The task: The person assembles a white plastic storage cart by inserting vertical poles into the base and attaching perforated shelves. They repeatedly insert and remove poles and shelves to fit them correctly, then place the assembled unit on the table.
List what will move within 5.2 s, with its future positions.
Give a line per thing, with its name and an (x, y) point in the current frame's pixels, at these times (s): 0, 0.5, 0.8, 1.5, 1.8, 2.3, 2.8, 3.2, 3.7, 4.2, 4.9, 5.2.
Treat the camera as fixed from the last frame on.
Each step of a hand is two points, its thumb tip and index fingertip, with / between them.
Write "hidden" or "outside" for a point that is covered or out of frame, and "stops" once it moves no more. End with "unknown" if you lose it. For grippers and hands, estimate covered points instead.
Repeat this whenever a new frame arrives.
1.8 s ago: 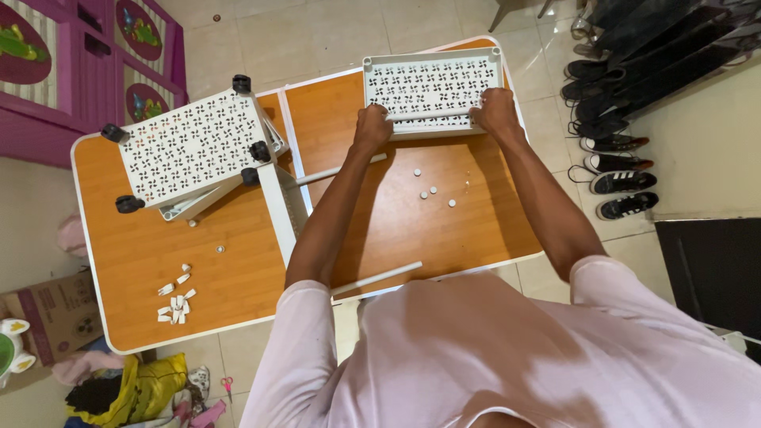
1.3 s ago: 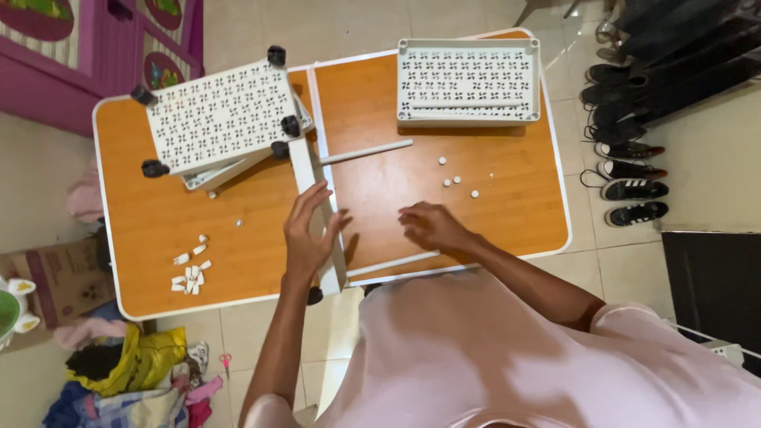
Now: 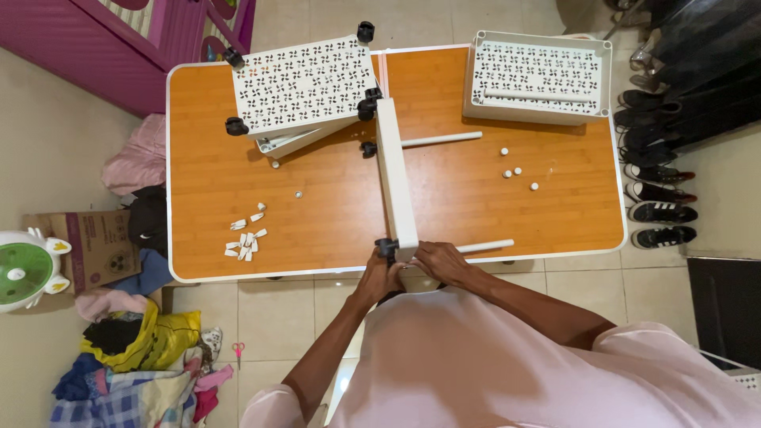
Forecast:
white perforated tray with black wheels: (395, 178) (404, 180) (401, 196) (386, 181) (384, 169) (383, 166) (383, 161) (375, 184) stops
white plastic pole: (464, 250) (488, 255) (504, 255) (484, 215) (480, 208) (478, 205) (486, 202) (527, 199) (535, 106) (527, 101) stops
white plastic pole: (441, 139) (456, 161) (458, 187) (449, 211) (445, 208) hidden hidden hidden (418, 220) stops
left hand: (401, 262)/(397, 251) (413, 270)/(399, 264) (418, 276)/(403, 270) (397, 233)/(384, 228) (400, 229)/(394, 196) (402, 229)/(399, 204) (415, 225)/(413, 198) (459, 200)/(466, 191) (483, 101)/(485, 92) (499, 97)/(493, 95) (504, 196)/(502, 186) (415, 263)/(410, 254)
right hand: (412, 263)/(415, 257) (424, 274)/(423, 263) (431, 281)/(438, 269) (411, 240)/(413, 225) (409, 231)/(413, 219) (406, 227)/(409, 217) (437, 217)/(415, 203) (478, 208)/(464, 188) (590, 106)/(590, 100) (570, 104)/(573, 99) (504, 154)/(502, 141) (442, 198)/(436, 182)

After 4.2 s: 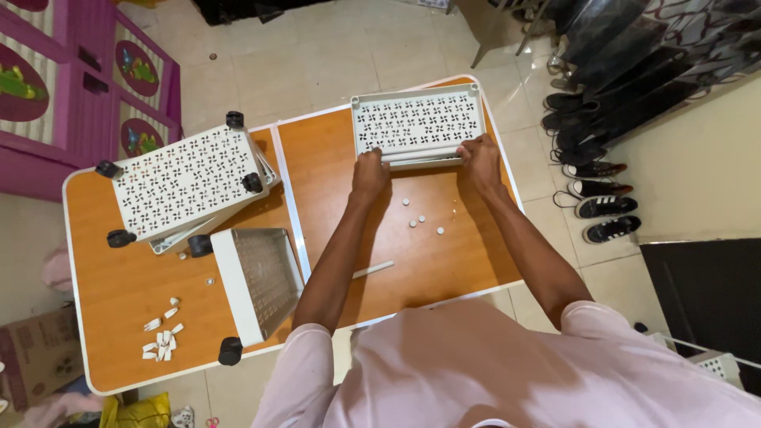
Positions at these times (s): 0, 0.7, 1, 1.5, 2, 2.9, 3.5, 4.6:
white perforated tray with black wheels: (257, 283) (257, 283) (257, 283) (257, 281) (276, 268) (243, 313) (255, 287) (270, 277)
white plastic pole: (353, 276) (353, 276) (353, 276) (368, 270) (377, 278) (410, 330) (400, 294) (404, 284)
left hand: (386, 160)/(382, 158) (393, 268)/(392, 257) (332, 340)/(327, 331) (285, 322)/(279, 312) (300, 300)/(295, 297) (284, 387)/(289, 368) (295, 342)/(297, 339) (305, 332)/(303, 330)
right hand: (462, 151)/(463, 145) (395, 219)/(390, 207) (346, 270)/(337, 256) (307, 322)/(309, 314) (304, 313)/(302, 304) (304, 388)/(303, 373) (314, 349)/(315, 339) (321, 337)/(315, 325)

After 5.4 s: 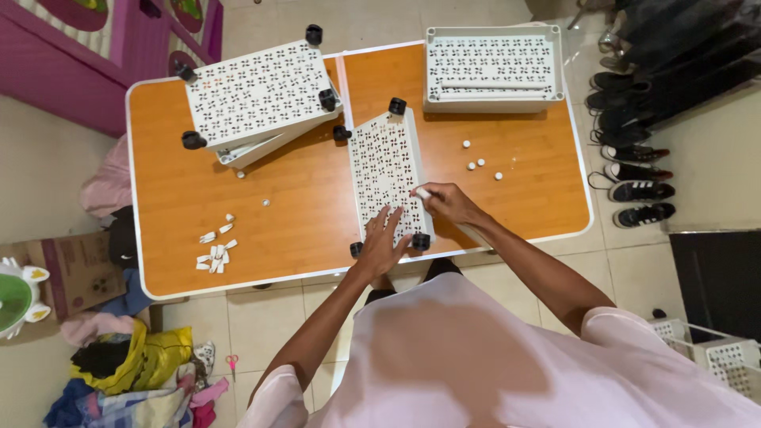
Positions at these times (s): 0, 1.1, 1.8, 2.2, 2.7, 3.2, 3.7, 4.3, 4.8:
white perforated tray with black wheels: (388, 181) (402, 179) (402, 179) (402, 179) (402, 179) (402, 179) (402, 185) (442, 153) (498, 57)
white plastic pole: (452, 218) (459, 207) (475, 112) (484, 87) (488, 74) (491, 69) (491, 69) (491, 69) hidden
left hand: (410, 237)/(400, 207) (416, 221)/(407, 201) (423, 107)/(423, 106) (431, 93)/(435, 93) (437, 95)/(442, 82) (363, 183)/(347, 192) (375, 193)/(366, 196) (408, 150)/(397, 139) (479, 32)/(476, 15)
right hand: (425, 198)/(411, 196) (433, 198)/(428, 198) (517, 118)/(513, 110) (531, 91)/(527, 82) (535, 92)/(532, 80) (435, 188)/(437, 176) (432, 203)/(431, 192) (455, 190)/(461, 177) (496, 104)/(492, 103)

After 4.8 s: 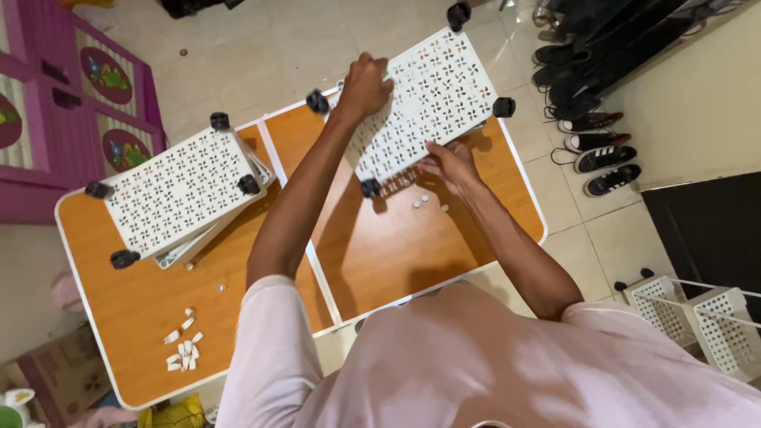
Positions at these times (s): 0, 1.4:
left hand: (392, 82)/(385, 65) (351, 156)/(342, 146)
right hand: (429, 144)/(427, 141) (489, 128)/(507, 109)

